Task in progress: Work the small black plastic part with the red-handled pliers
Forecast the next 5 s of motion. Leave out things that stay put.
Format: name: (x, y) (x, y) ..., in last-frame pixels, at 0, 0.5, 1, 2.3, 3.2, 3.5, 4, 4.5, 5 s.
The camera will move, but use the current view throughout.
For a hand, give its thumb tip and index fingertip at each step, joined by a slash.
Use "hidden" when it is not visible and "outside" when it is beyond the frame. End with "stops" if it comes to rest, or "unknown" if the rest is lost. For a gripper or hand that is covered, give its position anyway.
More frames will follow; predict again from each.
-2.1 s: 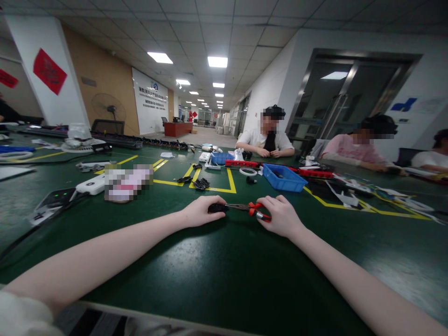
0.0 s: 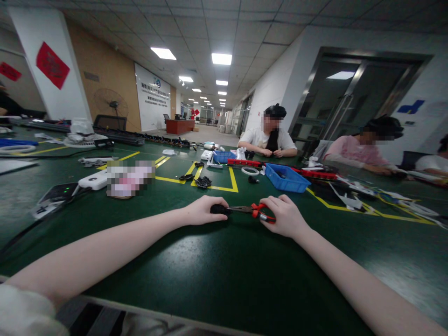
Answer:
left hand: (227, 218)/(229, 210) (225, 219)/(229, 209) (225, 220)/(229, 211) (227, 221)/(230, 212) (214, 213)/(219, 221) (215, 212)/(219, 221) (214, 212)/(224, 216) (231, 222)/(224, 207) (226, 222)/(232, 209)

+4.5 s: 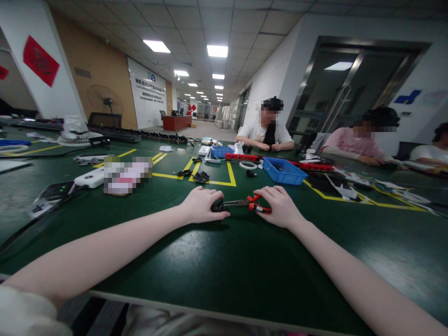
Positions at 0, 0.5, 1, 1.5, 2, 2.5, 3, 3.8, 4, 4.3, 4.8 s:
small black plastic part: (218, 206) (220, 207) (223, 207) (228, 208) stops
left hand: (229, 215)/(222, 201) (224, 215)/(230, 202) (229, 215)/(226, 206) (237, 218)/(230, 210) (238, 219)/(230, 211) (238, 219)/(230, 211) (238, 216)/(234, 207) (239, 219)/(231, 211) (239, 221)/(233, 211) (238, 221)/(234, 208) (238, 216)/(233, 207)

